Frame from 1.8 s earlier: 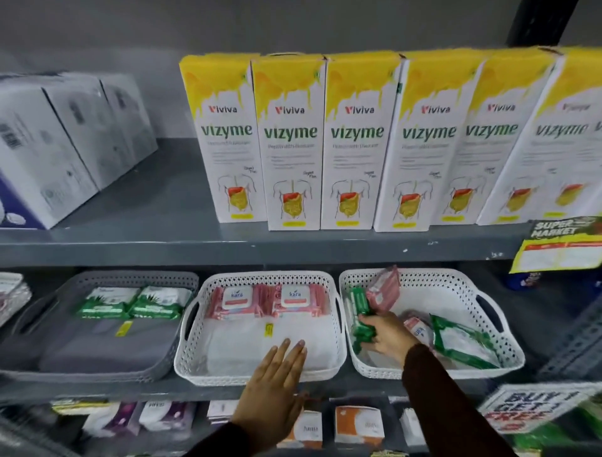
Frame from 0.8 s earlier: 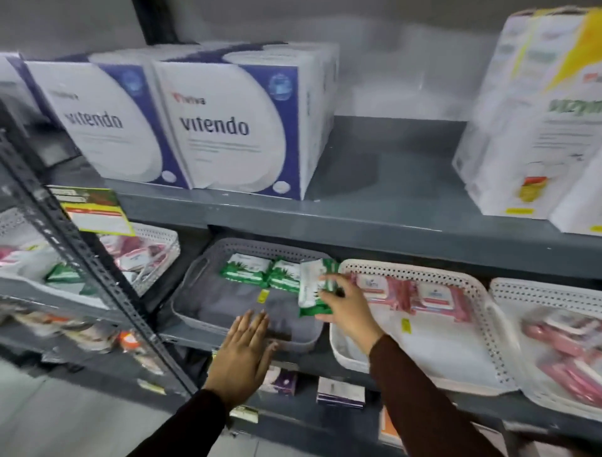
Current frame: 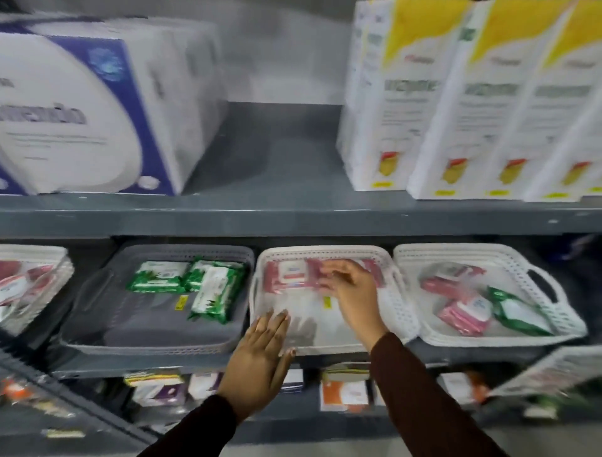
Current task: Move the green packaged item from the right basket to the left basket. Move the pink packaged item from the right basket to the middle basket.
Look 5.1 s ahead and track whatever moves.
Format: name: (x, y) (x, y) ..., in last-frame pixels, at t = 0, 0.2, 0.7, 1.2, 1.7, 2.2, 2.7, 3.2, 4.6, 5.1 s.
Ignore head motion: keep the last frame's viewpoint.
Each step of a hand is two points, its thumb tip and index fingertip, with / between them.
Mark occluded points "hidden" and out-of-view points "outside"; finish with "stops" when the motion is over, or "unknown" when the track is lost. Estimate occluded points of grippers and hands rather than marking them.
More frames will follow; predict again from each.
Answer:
pink Kara wipes pack: (468, 313) (468, 313) (455, 316) (465, 315) (407, 270) (373, 295) stops
pink Kara wipes pack: (451, 278) (451, 278) (451, 278) (451, 278) (451, 278) (451, 278) (442, 296) (356, 272) (312, 293) (312, 293)
green wipes pack: (519, 313) (519, 313) (519, 313) (519, 313) (519, 313) (519, 313) (519, 313) (519, 313) (457, 317) (395, 254)
left hand: (292, 349)/(289, 318) (362, 348)/(352, 322) (382, 352)/(370, 329) (376, 348)/(359, 320) (375, 359)/(358, 321) (381, 357)/(359, 323) (379, 356)/(360, 324) (335, 356)/(315, 318) (421, 363)/(395, 324) (318, 363)/(297, 325)
right hand: (331, 281)/(322, 271) (440, 293)/(428, 284) (463, 320)/(465, 304) (467, 330)/(490, 309) (397, 295)/(420, 259) (428, 276)/(424, 275) (435, 302)/(459, 287) (361, 296)/(366, 267) (465, 339)/(464, 309) (387, 264)/(401, 248)

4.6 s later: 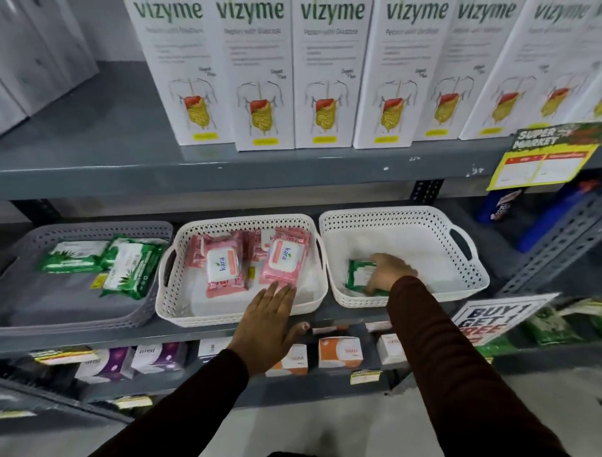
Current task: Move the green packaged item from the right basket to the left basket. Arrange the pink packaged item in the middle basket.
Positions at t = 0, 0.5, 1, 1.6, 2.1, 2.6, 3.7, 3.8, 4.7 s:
pink Kara wipes pack: (285, 257) (285, 257) (285, 257) (285, 257) (267, 260) (259, 265) (145, 274) stops
pink Kara wipes pack: (224, 264) (224, 264) (224, 264) (224, 264) (224, 264) (224, 264) (219, 270) (219, 272) (204, 281)
green wipes pack: (369, 277) (288, 218) (109, 259) (71, 286) stops
left hand: (307, 321)/(293, 287) (200, 330)/(189, 296) (65, 343)/(63, 320) (77, 345)/(69, 317) (212, 336)/(214, 306) (229, 335)/(229, 300) (217, 340)/(217, 305) (208, 340)/(208, 304) (152, 250)/(199, 257)
right hand: (366, 297)/(372, 269) (276, 228)/(296, 211) (101, 283)/(109, 242) (113, 266)/(104, 257) (269, 273)/(270, 245) (264, 272)/(291, 251) (247, 265)/(212, 243) (247, 261)/(195, 250) (226, 286)/(214, 284)

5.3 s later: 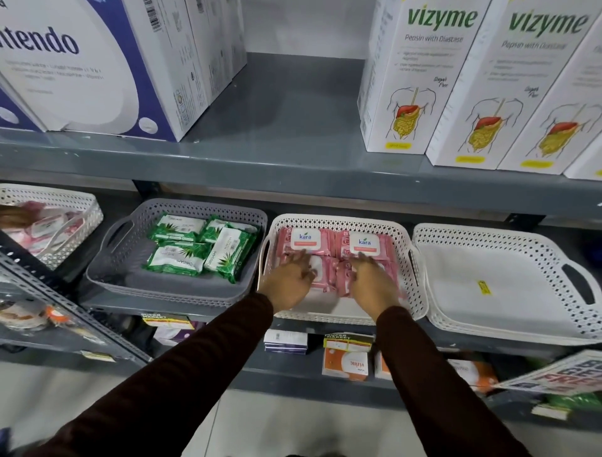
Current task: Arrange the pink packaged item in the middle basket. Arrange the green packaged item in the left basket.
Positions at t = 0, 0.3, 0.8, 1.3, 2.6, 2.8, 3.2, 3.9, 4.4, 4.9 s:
green wipes pack: (229, 252) (229, 252) (229, 252) (218, 253) (186, 253) (186, 253) (186, 253) (186, 253) (198, 254) (202, 258)
pink Kara wipes pack: (367, 277) (362, 278) (352, 276) stops
pink Kara wipes pack: (311, 273) (311, 274) (298, 272) stops
green wipes pack: (177, 258) (177, 258) (177, 258) (177, 258) (154, 268) (152, 269) (136, 269) (153, 257) (161, 255) (161, 255)
left hand: (315, 269)/(313, 257) (319, 278)/(312, 268) (195, 249)/(210, 259) (188, 240)/(211, 258) (122, 223)/(139, 249) (123, 220)/(138, 249) (120, 208)/(137, 228) (133, 263)/(148, 251) (149, 257)/(162, 242) (164, 252)/(174, 245)
right hand: (354, 278)/(344, 270) (367, 288)/(357, 275) (284, 250)/(270, 242) (233, 251)/(239, 235) (182, 267)/(165, 259) (175, 266)/(162, 261) (160, 272)/(141, 265) (189, 269)/(160, 246) (195, 262)/(194, 240) (205, 265)/(199, 249)

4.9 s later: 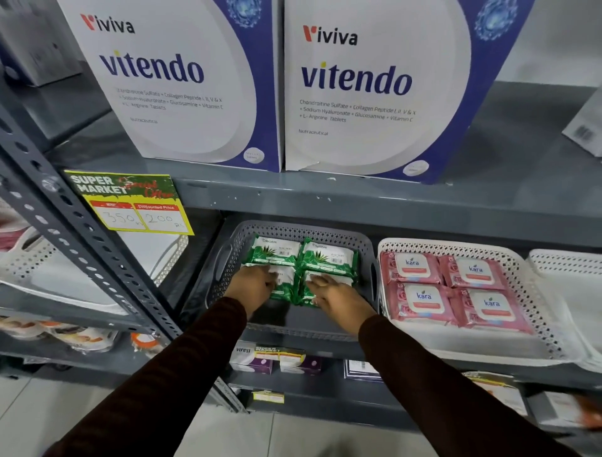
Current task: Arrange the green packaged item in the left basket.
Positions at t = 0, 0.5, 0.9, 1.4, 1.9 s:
left hand: (272, 278)/(277, 270) (277, 280)/(277, 274) (287, 258)/(287, 242) (310, 254)/(304, 234) (437, 288)/(422, 263)
right hand: (321, 294)/(309, 275) (311, 303)/(307, 274) (311, 264)/(318, 243) (339, 258)/(343, 233) (468, 293)/(469, 268)

